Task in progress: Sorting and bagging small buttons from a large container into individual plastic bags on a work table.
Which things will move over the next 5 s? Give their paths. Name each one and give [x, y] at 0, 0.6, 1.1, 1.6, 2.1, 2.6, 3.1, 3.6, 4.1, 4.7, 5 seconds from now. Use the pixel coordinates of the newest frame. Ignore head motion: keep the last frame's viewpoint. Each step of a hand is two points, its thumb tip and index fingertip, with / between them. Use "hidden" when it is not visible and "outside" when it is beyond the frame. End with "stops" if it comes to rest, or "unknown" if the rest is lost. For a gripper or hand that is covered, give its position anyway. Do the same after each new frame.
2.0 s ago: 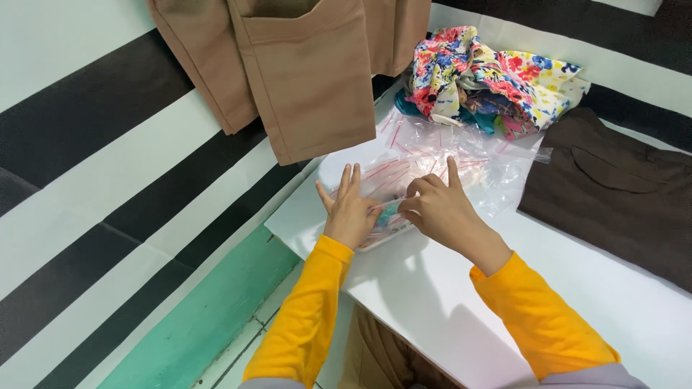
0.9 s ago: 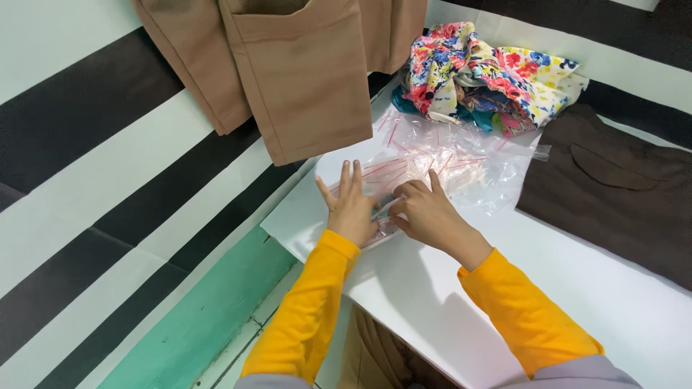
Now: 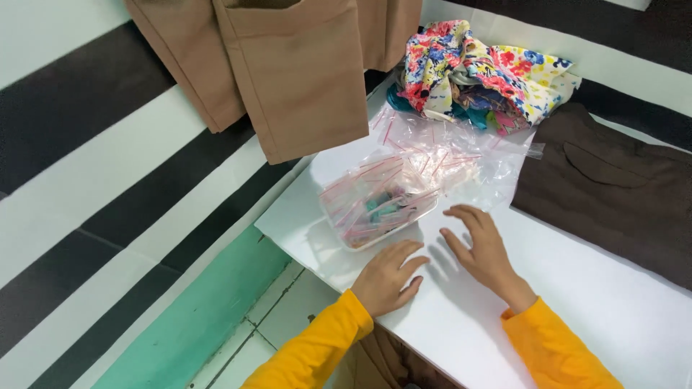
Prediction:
left hand: [422, 276]/[427, 258] [444, 264]/[441, 241] [558, 307]/[570, 278] outside outside outside outside outside outside outside outside
right hand: [444, 228]/[445, 210] [458, 271]/[458, 256] [582, 319]/[585, 298] outside outside outside outside outside outside outside outside

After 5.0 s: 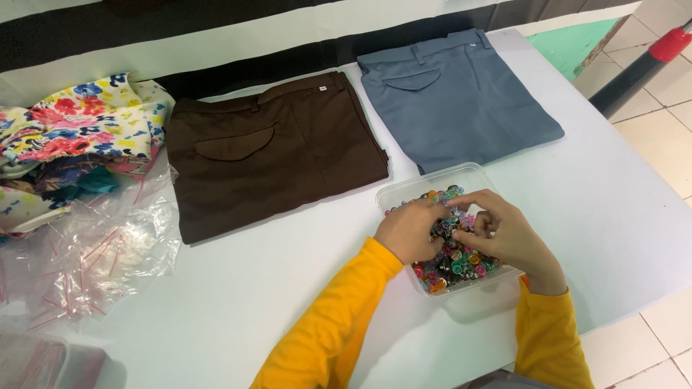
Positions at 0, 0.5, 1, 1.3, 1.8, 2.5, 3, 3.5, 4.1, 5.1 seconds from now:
left hand: [439, 239]/[446, 216] [422, 237]/[425, 232] [421, 250]/[420, 238] [430, 223]/[433, 218] [437, 219]/[443, 194] [421, 242]/[421, 242] [437, 220]/[441, 210] [435, 214]/[442, 174] [415, 236]/[419, 233] [432, 256]/[433, 246]
right hand: [455, 235]/[449, 201] [452, 236]/[448, 223] [465, 218]/[465, 210] [466, 216]/[466, 207] [465, 216]/[463, 204] [442, 240]/[434, 222] [475, 216]/[459, 205] [463, 222]/[448, 195] [437, 250]/[433, 236] [470, 210]/[449, 203]

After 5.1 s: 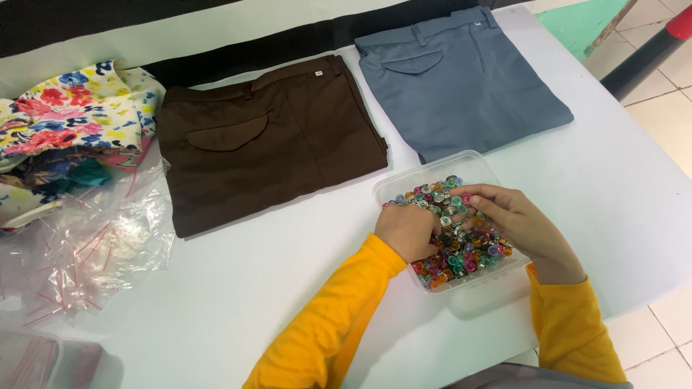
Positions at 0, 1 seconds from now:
left hand: [433, 247]/[434, 237] [446, 211]/[450, 196]

